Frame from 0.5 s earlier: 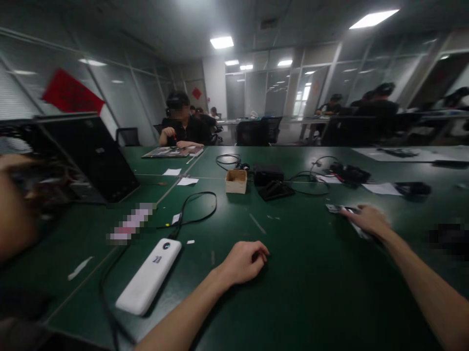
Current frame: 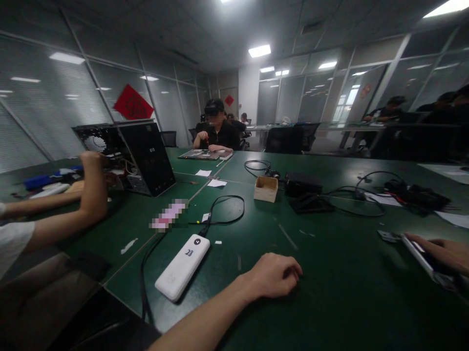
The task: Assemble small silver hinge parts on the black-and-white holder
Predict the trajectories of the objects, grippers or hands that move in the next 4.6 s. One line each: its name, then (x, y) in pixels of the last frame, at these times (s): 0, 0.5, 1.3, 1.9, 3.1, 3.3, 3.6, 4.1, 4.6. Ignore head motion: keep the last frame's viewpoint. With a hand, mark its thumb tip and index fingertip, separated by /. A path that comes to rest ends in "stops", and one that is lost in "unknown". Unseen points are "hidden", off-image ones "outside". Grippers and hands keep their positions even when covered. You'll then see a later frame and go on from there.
black-and-white holder: (425, 260) (424, 259) (410, 244) (412, 243) (423, 244) (423, 247) (420, 244) (329, 270) (318, 299)
left hand: (292, 277)/(304, 277) (292, 276)/(304, 277) (293, 270)/(302, 274) (292, 270)/(302, 274) (294, 271)/(302, 274) (293, 270)/(302, 274) (292, 270)/(302, 273) (297, 268)/(295, 256) (296, 268)/(300, 265)
right hand: (401, 231)/(414, 249) (417, 234)/(427, 242) (411, 249)/(420, 246) (410, 250)/(421, 246) (433, 247)/(422, 252) (434, 248)/(423, 252) (426, 247)/(428, 248) (332, 276)/(323, 263) (319, 275)/(313, 266)

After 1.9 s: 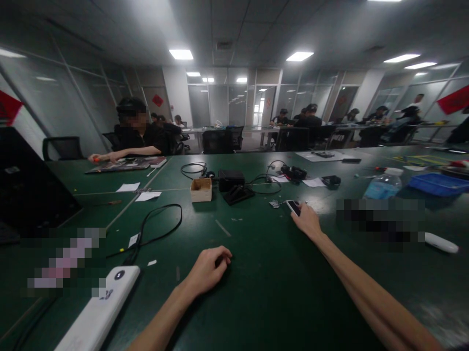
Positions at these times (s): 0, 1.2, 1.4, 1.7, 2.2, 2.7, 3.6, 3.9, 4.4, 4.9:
black-and-white holder: (294, 208) (298, 207) (298, 208) (296, 207) (248, 248) (239, 276) (237, 279) stops
left hand: (225, 261)/(233, 260) (226, 261)/(233, 261) (226, 261)/(233, 260) (225, 261)/(232, 260) (228, 257)/(226, 248) (228, 257)/(232, 254) (225, 260)/(228, 257) stops
right hand: (293, 212)/(298, 208) (301, 207)/(299, 212) (301, 208)/(299, 212) (298, 208)/(300, 208) (252, 251)/(249, 243) (243, 255)/(241, 250) (242, 257)/(240, 259) stops

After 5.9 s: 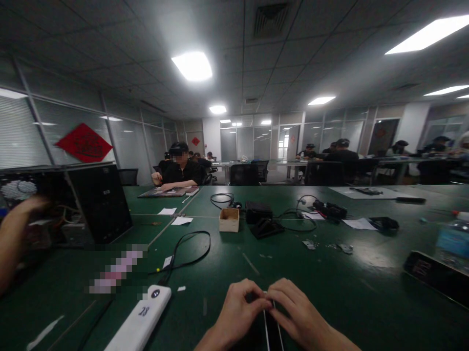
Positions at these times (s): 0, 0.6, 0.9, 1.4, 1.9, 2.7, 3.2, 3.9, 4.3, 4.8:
black-and-white holder: (273, 331) (273, 328) (272, 319) stops
left hand: (266, 301)/(265, 304) (260, 290)/(265, 292) (253, 280)/(256, 282) (249, 281)/(253, 283) (251, 278)/(255, 284) (252, 282)/(256, 288) (253, 285)/(257, 291) stops
right hand: (270, 304)/(263, 300) (300, 257)/(298, 258) (329, 244)/(330, 248) (337, 234)/(349, 237) (318, 231)/(325, 230) (297, 236)/(300, 230) (296, 240)/(294, 231) (297, 242)/(294, 234) (299, 259)/(298, 248) (303, 273)/(298, 259)

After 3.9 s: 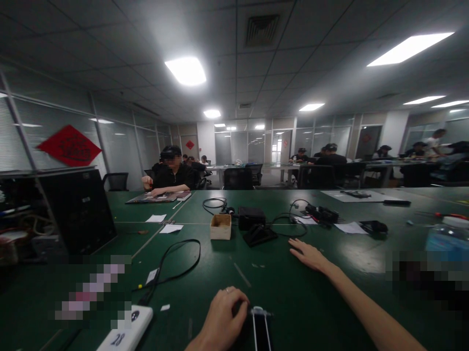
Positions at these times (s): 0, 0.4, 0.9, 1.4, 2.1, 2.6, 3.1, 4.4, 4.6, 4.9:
black-and-white holder: (261, 331) (261, 331) (261, 331) (261, 331) (261, 331) (261, 331) (261, 331) (261, 331) outside outside
left hand: (244, 302)/(249, 308) (245, 302)/(250, 308) (247, 302)/(251, 308) (245, 307)/(250, 311) (248, 311)/(252, 313) (248, 311)/(252, 313) (249, 312)/(252, 313) (251, 312)/(254, 311) (251, 312)/(253, 315) (251, 314)/(251, 318)
right hand: (291, 250)/(288, 241) (293, 269)/(292, 256) (297, 285)/(292, 270) (308, 256)/(310, 249) unknown

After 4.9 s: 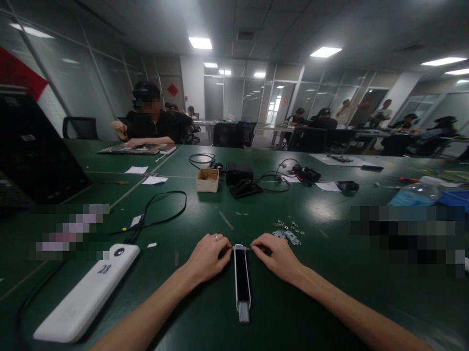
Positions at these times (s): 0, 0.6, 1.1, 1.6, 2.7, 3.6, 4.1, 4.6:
black-and-white holder: (242, 278) (244, 280) (244, 281) (245, 279) (244, 280) (240, 273) (237, 260) (238, 263)

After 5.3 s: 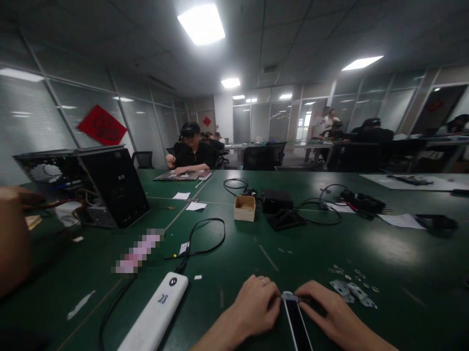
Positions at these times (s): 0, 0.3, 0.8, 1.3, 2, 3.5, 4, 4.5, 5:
black-and-white holder: (297, 324) (292, 314) (290, 308) (288, 306) (294, 317) (302, 342) (301, 339) (302, 340) (302, 343)
right hand: (300, 301)/(295, 302) (301, 298)/(295, 302) (303, 298)/(295, 301) (299, 298)/(293, 298) (312, 295)/(300, 285) unknown

